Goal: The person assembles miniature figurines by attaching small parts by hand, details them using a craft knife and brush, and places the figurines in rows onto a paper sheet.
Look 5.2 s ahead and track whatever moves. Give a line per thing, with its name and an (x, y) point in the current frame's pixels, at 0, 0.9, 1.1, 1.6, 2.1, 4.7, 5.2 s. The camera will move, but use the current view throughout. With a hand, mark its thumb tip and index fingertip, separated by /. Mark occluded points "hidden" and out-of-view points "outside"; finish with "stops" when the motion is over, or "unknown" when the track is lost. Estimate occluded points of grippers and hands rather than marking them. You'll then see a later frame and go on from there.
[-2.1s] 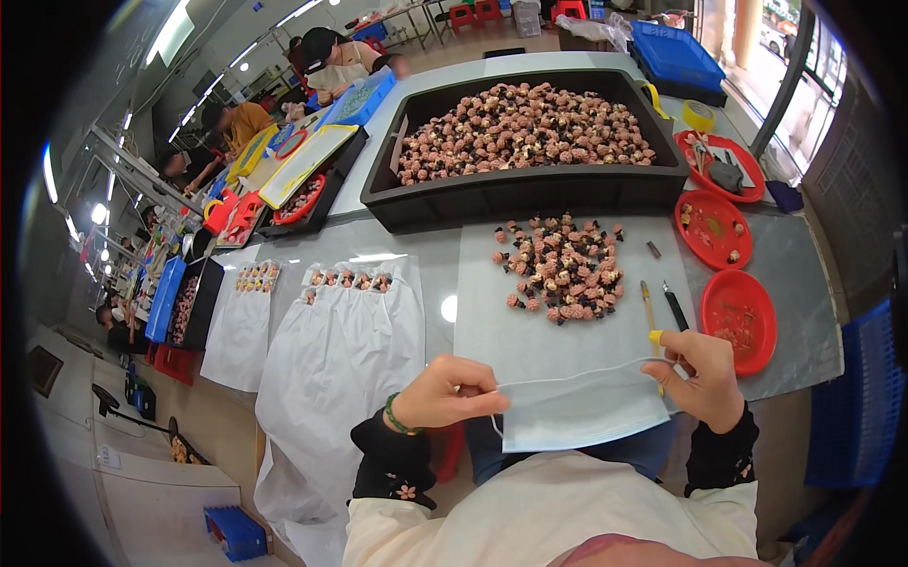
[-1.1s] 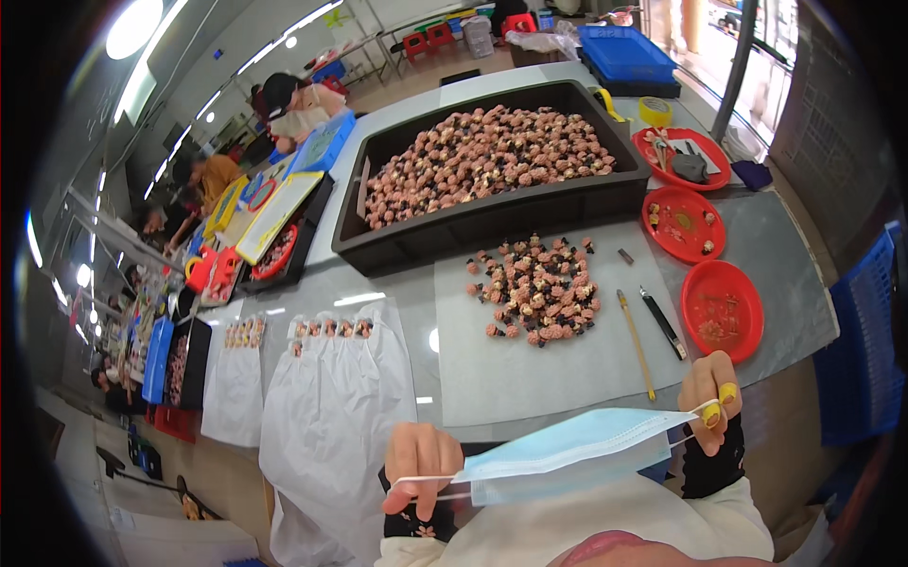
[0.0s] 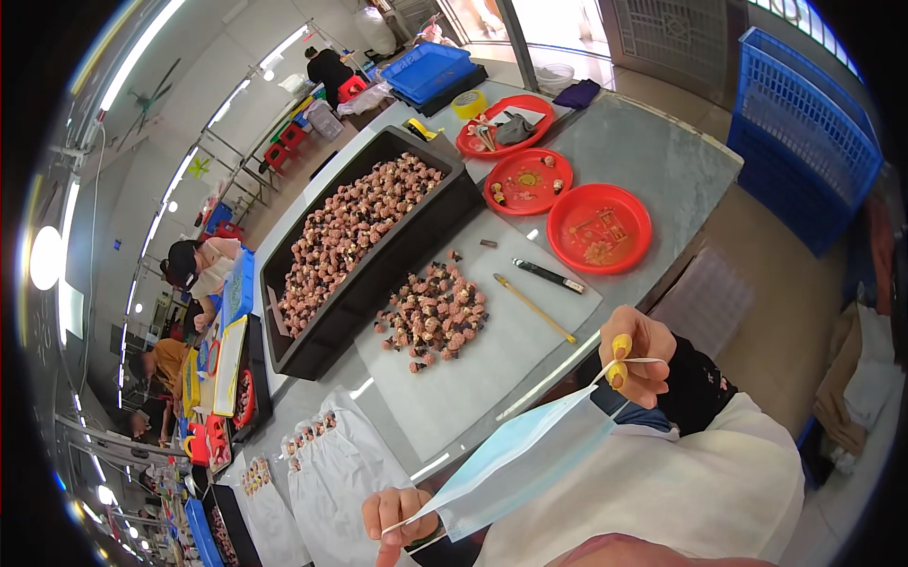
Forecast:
light blue face mask: (522, 462) (450, 458) (448, 444) (420, 406) (394, 431) hidden hidden
left hand: outside/(371, 536) (369, 559)/(352, 522) (367, 549)/(351, 509) (349, 531)/(326, 480) outside/(267, 554) unknown
right hand: (666, 370)/(614, 356) (616, 344)/(568, 324) (610, 327)/(562, 305) (600, 284)/(543, 248) (600, 247)/(585, 227) unknown

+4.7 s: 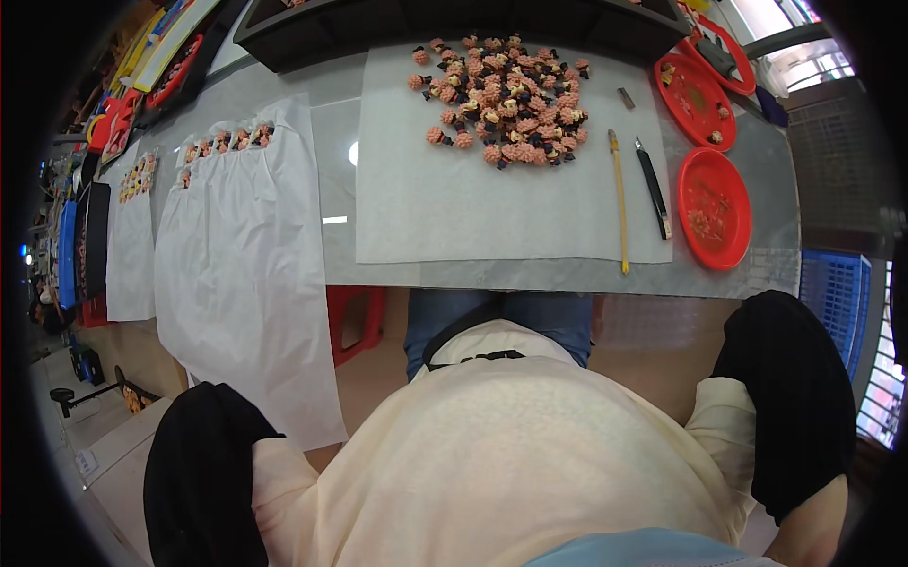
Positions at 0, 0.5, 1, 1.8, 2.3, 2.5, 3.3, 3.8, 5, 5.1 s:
pink and black figurine: hidden (581, 495) (524, 341) (478, 230) (487, 218) (490, 220) (492, 229) (184, 181) (219, 172) (219, 172)
pink and black figurine: hidden hidden hidden (494, 208) (516, 214) (518, 216) (496, 213) (184, 172) (221, 163) (221, 163)

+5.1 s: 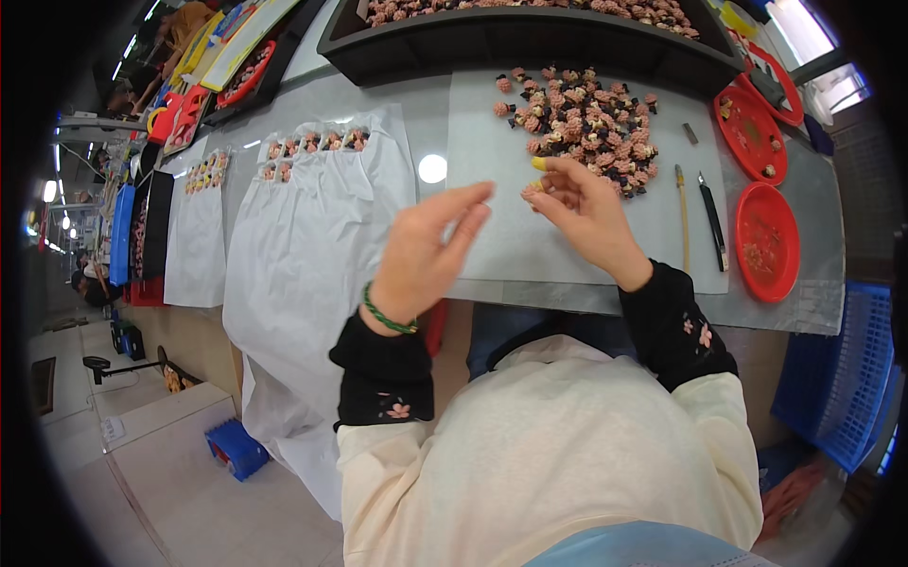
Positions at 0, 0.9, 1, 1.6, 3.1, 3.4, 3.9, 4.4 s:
yellow-handled brush: (684, 220) (684, 220) (684, 220) (684, 220) (684, 220) (684, 220) (684, 220) (697, 236)
pink and black figurine: (535, 190) (569, 236) (568, 236) (545, 233) (541, 235) (543, 237) (551, 255) (556, 237)
left hand: (476, 208)/(477, 184) (553, 232)/(564, 217) (552, 232)/(564, 217) (533, 223)/(547, 212) (557, 244)/(561, 213) (554, 238)/(563, 216) (558, 227)/(564, 216) (577, 234)/(574, 215)
right hand: (542, 197)/(536, 174) (574, 256)/(592, 224) (574, 256)/(592, 224) (576, 195)/(571, 173) (577, 250)/(593, 214) (574, 252)/(589, 217) (626, 234)/(640, 212) (698, 218)/(697, 194)

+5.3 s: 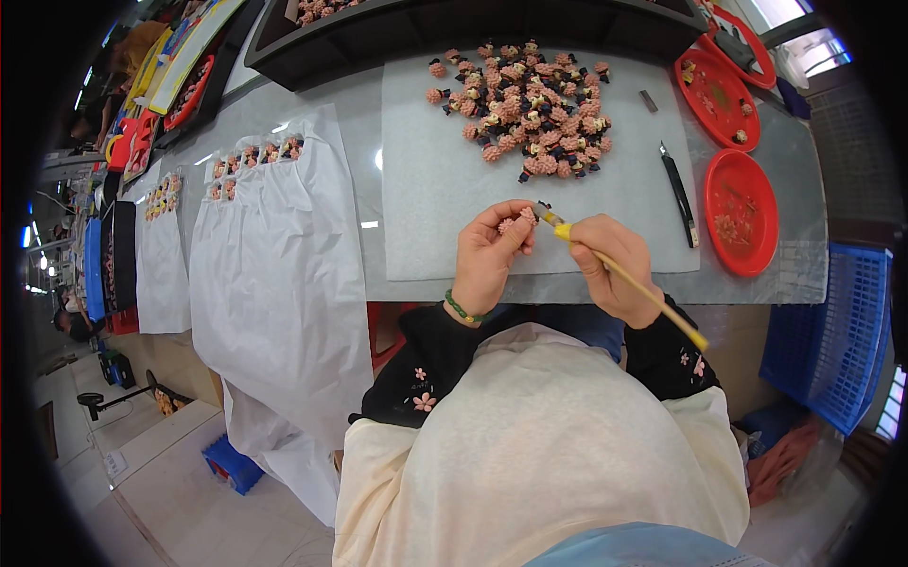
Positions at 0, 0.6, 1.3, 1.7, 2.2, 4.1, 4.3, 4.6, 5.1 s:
yellow-handled brush: (621, 275) (653, 212) (640, 196) stops
black craft knife: (678, 194) (678, 194) (666, 169) (602, 237) stops
right hand: (572, 245)/(572, 240) (655, 195)/(641, 175) (666, 186)/(668, 161) (564, 227)/(567, 213) (558, 224)/(564, 214) stops

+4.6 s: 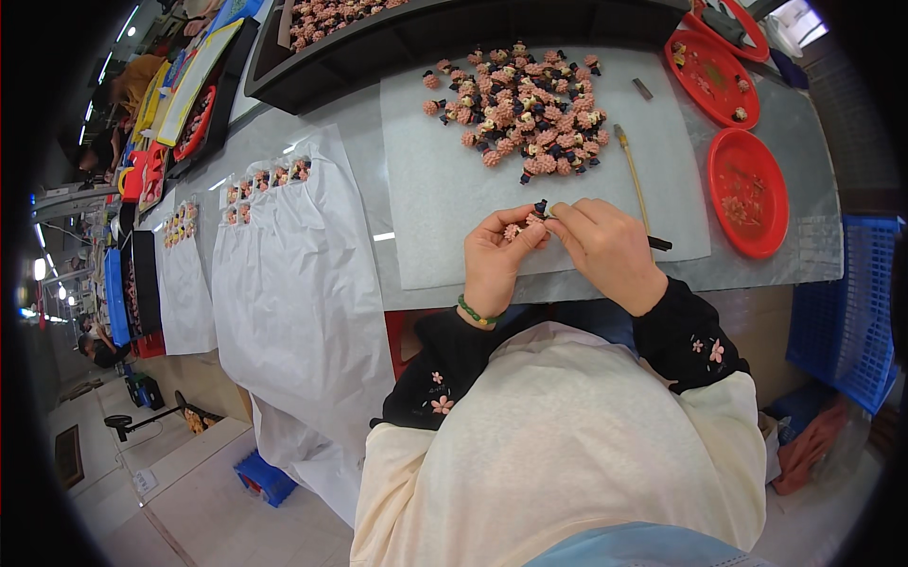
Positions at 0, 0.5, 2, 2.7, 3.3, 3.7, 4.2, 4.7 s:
yellow-handled brush: (637, 186) (637, 186) (633, 236) (626, 285) (636, 201) stops
black craft knife: (607, 230) (607, 229) (682, 189) stops
pink and black figurine: (512, 231) hidden (525, 247) (507, 231) (508, 235) (501, 234) (496, 262) (251, 215)
pink and black figurine: (536, 215) hidden (537, 217) (534, 218) (537, 225) (537, 243) (504, 248) (251, 207)
right hand: (558, 226)/(563, 215) (559, 226)/(562, 214) (628, 205)/(618, 177) (579, 254)/(578, 244) (579, 221)/(574, 194) (558, 234)/(557, 218) (523, 252)/(521, 239) (510, 262)/(513, 257)

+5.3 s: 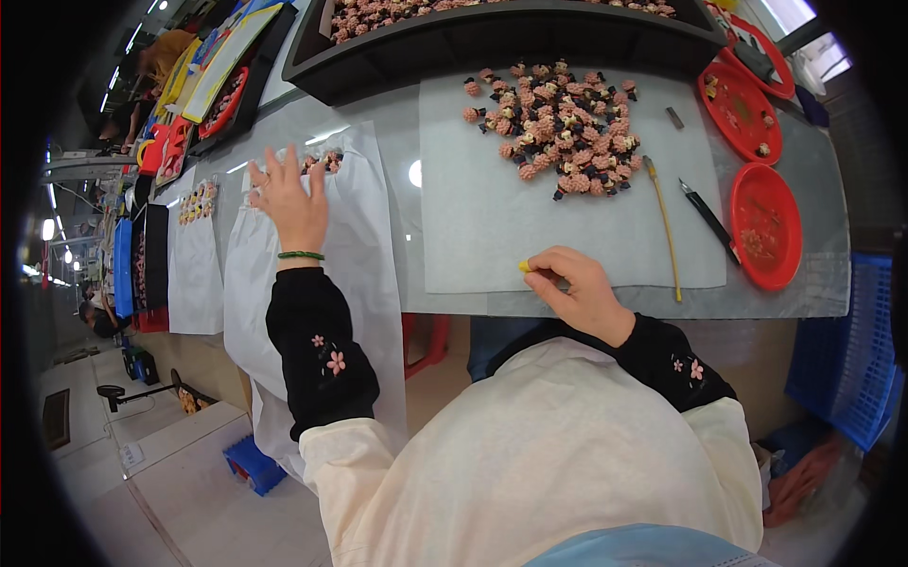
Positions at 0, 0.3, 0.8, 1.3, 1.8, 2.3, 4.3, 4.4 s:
pink and black figurine: hidden hidden hidden hidden (588, 183) (552, 247) (541, 253) (541, 253)
left hand: (317, 165)/(290, 149) (546, 473)/(575, 461) outside outside (541, 238)/(553, 224) (542, 237)/(548, 223) (537, 228)/(546, 217) (537, 227)/(546, 218)
right hand: (533, 280)/(535, 271) (533, 285)/(530, 269) (538, 277)/(537, 265) (556, 244)/(552, 226) (587, 194)/(586, 173) (574, 249)/(572, 235) (617, 177)/(620, 161) (616, 175)/(620, 160)

